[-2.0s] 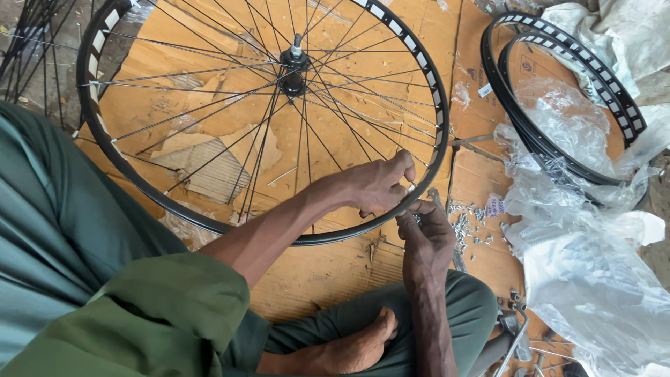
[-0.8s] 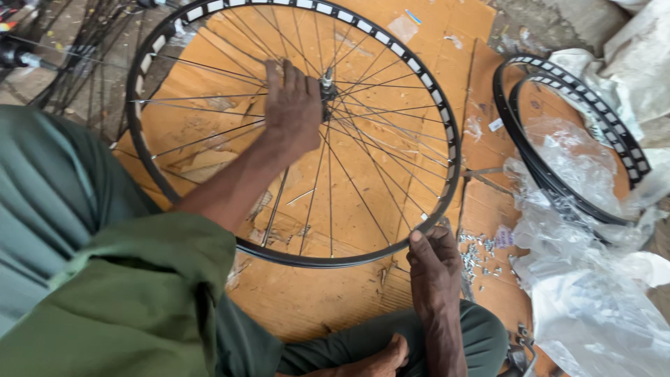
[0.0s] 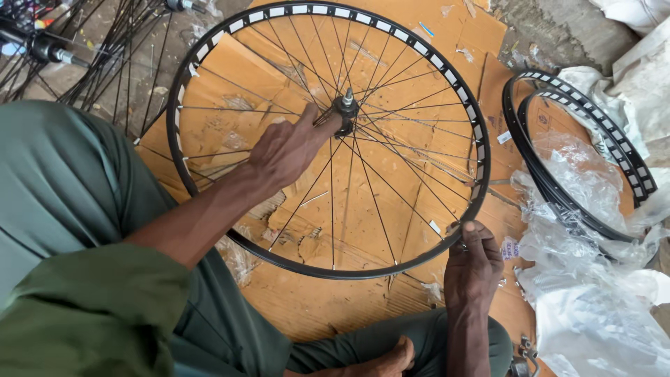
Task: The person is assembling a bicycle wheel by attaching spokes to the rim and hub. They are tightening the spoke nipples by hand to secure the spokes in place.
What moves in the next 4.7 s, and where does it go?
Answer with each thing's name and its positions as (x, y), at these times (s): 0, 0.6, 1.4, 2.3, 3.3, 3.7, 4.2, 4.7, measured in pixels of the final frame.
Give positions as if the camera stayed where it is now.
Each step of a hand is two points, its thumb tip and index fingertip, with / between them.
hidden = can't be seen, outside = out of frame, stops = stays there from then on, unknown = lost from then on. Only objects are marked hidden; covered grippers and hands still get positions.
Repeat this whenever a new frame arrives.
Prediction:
left hand: (305, 140)/(329, 118) (329, 120)/(326, 108) (403, 212)/(396, 208) (398, 244)/(386, 239) (409, 248)/(417, 240) (421, 250)/(423, 235) (417, 252)/(420, 234) (417, 259)/(422, 238)
right hand: (472, 229)/(470, 226) (471, 230)/(468, 227) (468, 241)/(466, 228) (463, 243)/(462, 235) (468, 272)/(460, 271) (453, 277)/(451, 268) (425, 274)/(432, 274) (422, 269)/(430, 263)

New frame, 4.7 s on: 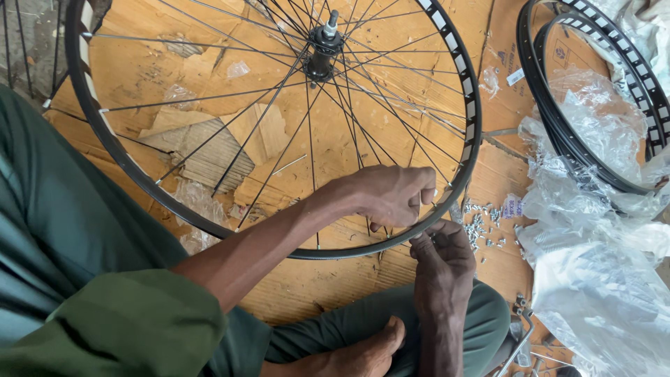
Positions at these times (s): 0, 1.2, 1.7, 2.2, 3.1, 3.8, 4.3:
left hand: (411, 223)/(417, 199) (416, 203)/(411, 174) (383, 241)/(348, 219) (356, 250)/(330, 236) (396, 213)/(391, 218) (397, 214)/(392, 219) (410, 220)/(412, 197)
right hand: (417, 233)/(426, 226) (426, 232)/(416, 230) (412, 229)/(401, 229) (416, 225)/(405, 229) (416, 235)/(419, 228) (404, 234)/(409, 235) (403, 230)/(408, 225)

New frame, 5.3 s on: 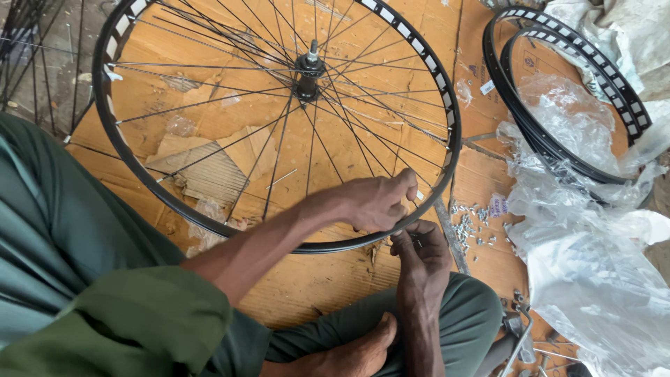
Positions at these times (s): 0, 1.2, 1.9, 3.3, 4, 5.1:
black spoked bicycle wheel: (299, 88) (309, 89) stops
left hand: (397, 210)/(403, 190) (292, 73)/(293, 68) (301, 96)/(292, 100) (382, 148)/(352, 133) (390, 220)/(391, 220) (402, 212)/(409, 203)
right hand: (396, 230)/(400, 229) (421, 213)/(427, 212) (463, 192)/(464, 188) (462, 192)/(462, 189) (459, 205)/(456, 190) (427, 233)/(429, 226)

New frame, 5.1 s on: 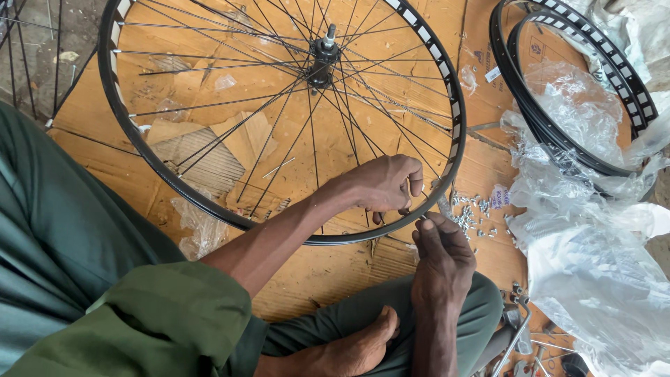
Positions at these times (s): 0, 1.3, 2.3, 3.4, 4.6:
left hand: (403, 202)/(410, 193) (420, 211)/(422, 188) (406, 219)/(379, 212) (398, 200)/(403, 202) (393, 203)/(406, 198)
right hand: (429, 224)/(430, 217) (416, 219)/(420, 213) (411, 223)/(414, 216) (437, 221)/(436, 218) (404, 229)/(411, 230)

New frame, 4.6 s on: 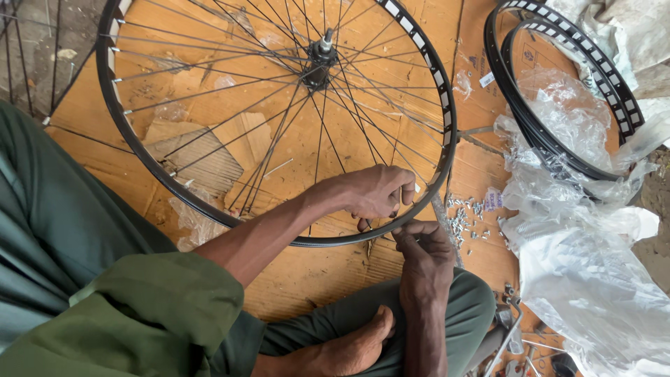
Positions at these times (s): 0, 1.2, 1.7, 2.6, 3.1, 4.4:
left hand: (389, 205)/(402, 200) (404, 203)/(405, 184) (400, 205)/(401, 178) (286, 76)/(281, 52) (299, 91)/(301, 85) (368, 171)/(371, 163)
right hand: (399, 230)/(406, 232) (401, 224)/(405, 220) (398, 224)/(401, 221) (387, 222)/(377, 243) (416, 222)/(416, 212) (424, 221)/(417, 214)

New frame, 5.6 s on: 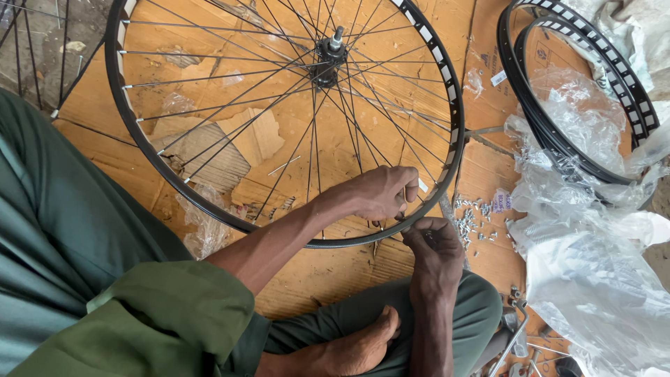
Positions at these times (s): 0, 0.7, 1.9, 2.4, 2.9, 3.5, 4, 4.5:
left hand: (398, 207)/(404, 199) (424, 205)/(425, 187) (403, 207)/(404, 181) (415, 193)/(405, 187) (422, 198)/(385, 178) (404, 206)/(411, 191) (401, 214)/(411, 193) (414, 207)/(417, 189)
right hand: (406, 229)/(414, 228) (415, 223)/(425, 216) (405, 227)/(409, 222) (428, 219)/(427, 218) (428, 219)/(424, 219) (417, 226)/(425, 220) (407, 225)/(418, 224) (408, 223)/(417, 218)

